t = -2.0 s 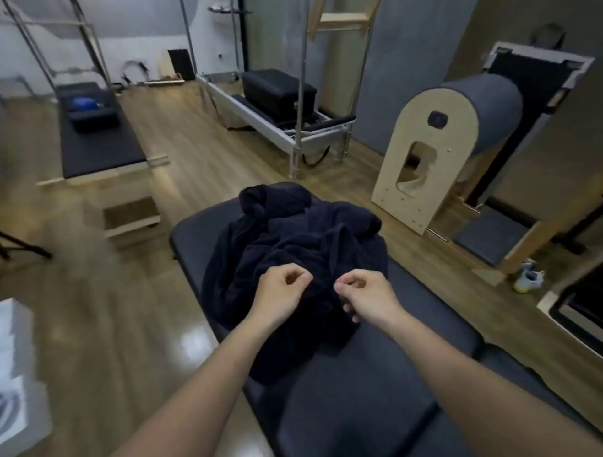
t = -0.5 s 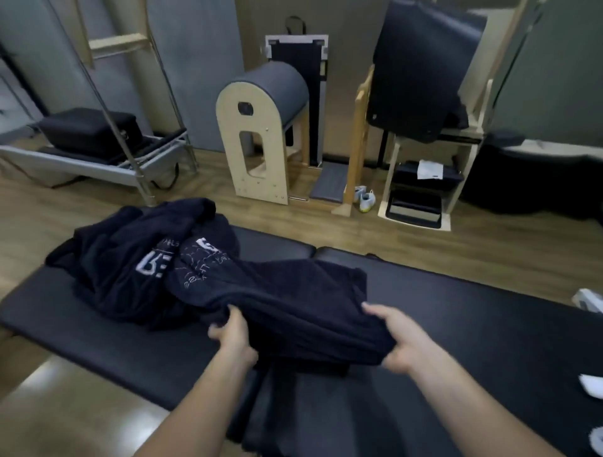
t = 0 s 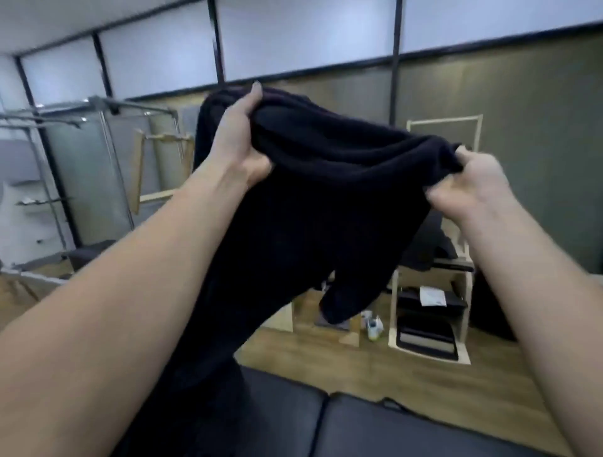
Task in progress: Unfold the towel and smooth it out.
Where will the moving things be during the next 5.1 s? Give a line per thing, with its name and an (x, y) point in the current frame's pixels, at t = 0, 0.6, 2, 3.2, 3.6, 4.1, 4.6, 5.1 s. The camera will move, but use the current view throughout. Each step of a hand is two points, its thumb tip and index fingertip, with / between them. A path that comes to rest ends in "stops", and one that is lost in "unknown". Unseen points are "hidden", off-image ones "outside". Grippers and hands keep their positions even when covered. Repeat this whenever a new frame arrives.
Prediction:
dark navy towel: (297, 221) (351, 336) (294, 454) outside outside (287, 456) outside outside
left hand: (263, 90)/(294, 106) (310, 225)/(314, 232) outside outside outside outside outside (298, 376)/(301, 379)
right hand: (441, 153)/(430, 148) (468, 222)/(455, 223) outside outside outside outside outside outside

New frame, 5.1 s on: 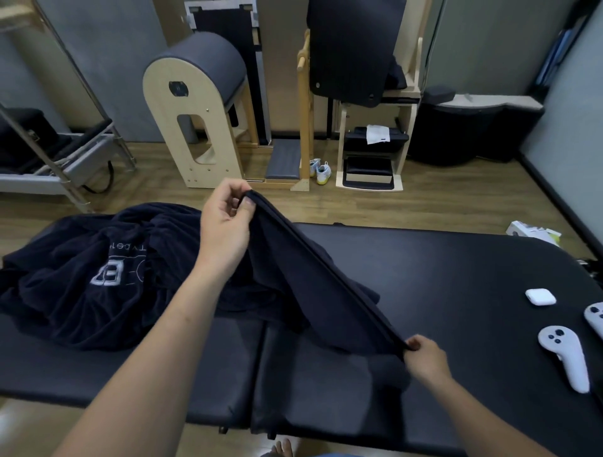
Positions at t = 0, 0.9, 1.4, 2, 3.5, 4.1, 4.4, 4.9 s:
dark navy towel: (283, 278) (401, 29) (429, 25) (339, 195) outside (52, 275) (164, 216) (319, 92)
left hand: (250, 198)/(254, 197) outside outside (342, 44)/(346, 43) outside outside (122, 108)/(126, 93) (231, 117)/(228, 96)
right hand: (411, 355)/(401, 355) outside outside (418, 97)/(418, 78) outside outside outside outside

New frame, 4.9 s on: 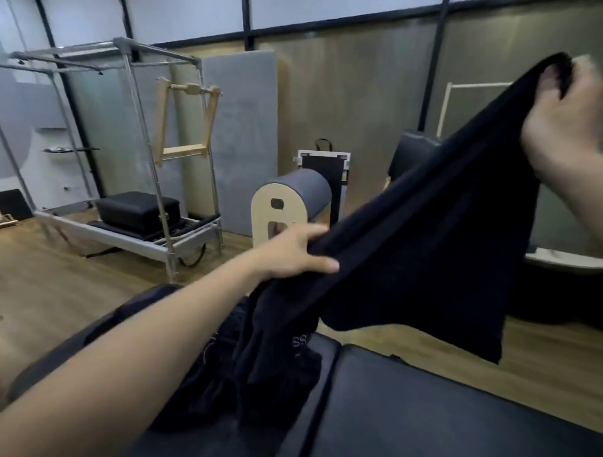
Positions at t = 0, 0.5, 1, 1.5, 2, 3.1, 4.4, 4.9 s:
dark navy towel: (405, 259) (437, 348) (420, 335) (485, 290) (482, 328) (488, 253) (534, 333) (543, 349)
left hand: (336, 262)/(336, 246) (391, 251)/(403, 253) (391, 279)/(388, 281) (379, 256)/(389, 264) (494, 172)/(503, 180) (406, 199)/(397, 192) (393, 320)/(399, 293) (419, 307)/(435, 286)
right hand: (552, 59)/(527, 78) (545, 147)/(537, 171) (455, 225)/(449, 222) (595, 170)/(586, 167) (493, 209)/(513, 214) outside outside outside

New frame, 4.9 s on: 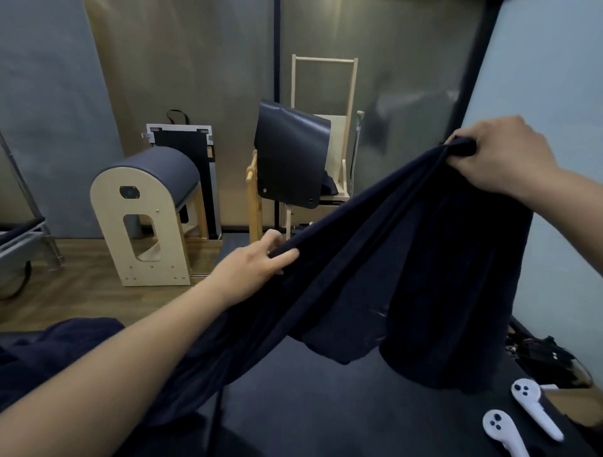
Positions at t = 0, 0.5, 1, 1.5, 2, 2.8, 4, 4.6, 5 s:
dark navy towel: (377, 283) (365, 262) (368, 293) (362, 294) (343, 302) (328, 308) (310, 324) (315, 223) (305, 369)
left hand: (286, 275)/(296, 252) (293, 258)/(272, 236) (335, 279)/(331, 254) (326, 282)/(311, 276) (294, 247)/(292, 242) (239, 216)/(258, 215) (237, 326)/(248, 309) (167, 178)/(183, 167) (68, 408)/(86, 401)
right hand: (446, 154)/(444, 153) (439, 153)/(443, 156) (411, 152)/(412, 158) (404, 163)/(402, 166) (389, 177)/(400, 184) (422, 218)/(437, 215) (341, 227)/(326, 227) (457, 122)/(453, 134) (417, 285)/(418, 283)

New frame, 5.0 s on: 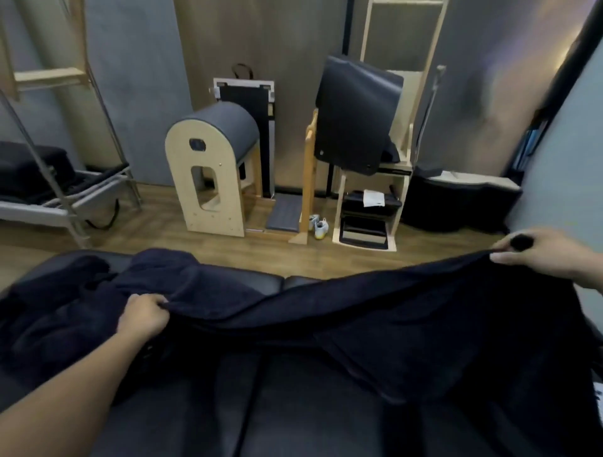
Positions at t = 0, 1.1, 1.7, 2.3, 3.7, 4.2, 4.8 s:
dark navy towel: (358, 320) (204, 343) (240, 353) (195, 377) (142, 359) (58, 385) (72, 381)
left hand: (156, 314)/(169, 312) (133, 356)/(131, 346) (177, 326)/(188, 320) (80, 381)/(98, 358) (74, 331)/(72, 329) outside outside
right hand: (495, 258)/(498, 255) (229, 377)/(224, 379) (361, 418)/(359, 397) (280, 333)/(289, 323) (40, 328)/(72, 322) (196, 277)/(200, 275) (47, 313)/(46, 316)

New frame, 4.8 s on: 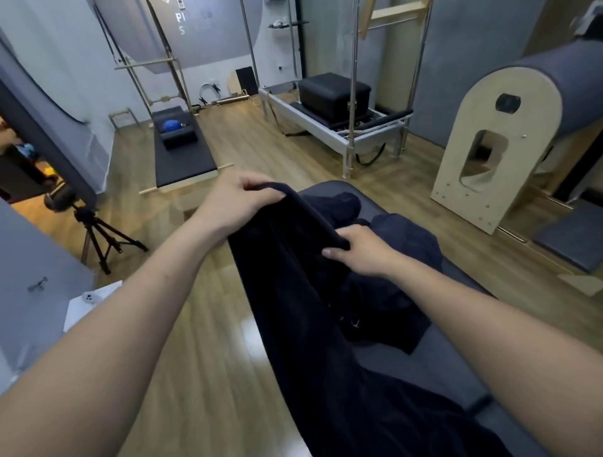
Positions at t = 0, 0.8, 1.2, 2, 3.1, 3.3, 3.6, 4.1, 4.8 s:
dark navy towel: (316, 330) (347, 339) (335, 341) (349, 345) (369, 304) (386, 293) (403, 287) (566, 330) outside
left hand: (282, 193)/(291, 193) (226, 278)/(212, 290) (235, 265)/(240, 265) (360, 232)/(357, 228) (457, 129)/(454, 132) (483, 109)/(483, 114) (438, 48)/(436, 53) outside outside
right hand: (322, 251)/(320, 253) (481, 314)/(479, 299) (440, 236)/(435, 238) (367, 222)/(353, 231) (424, 227)/(425, 224) (436, 274)/(431, 279) (462, 346)/(449, 346) outside outside

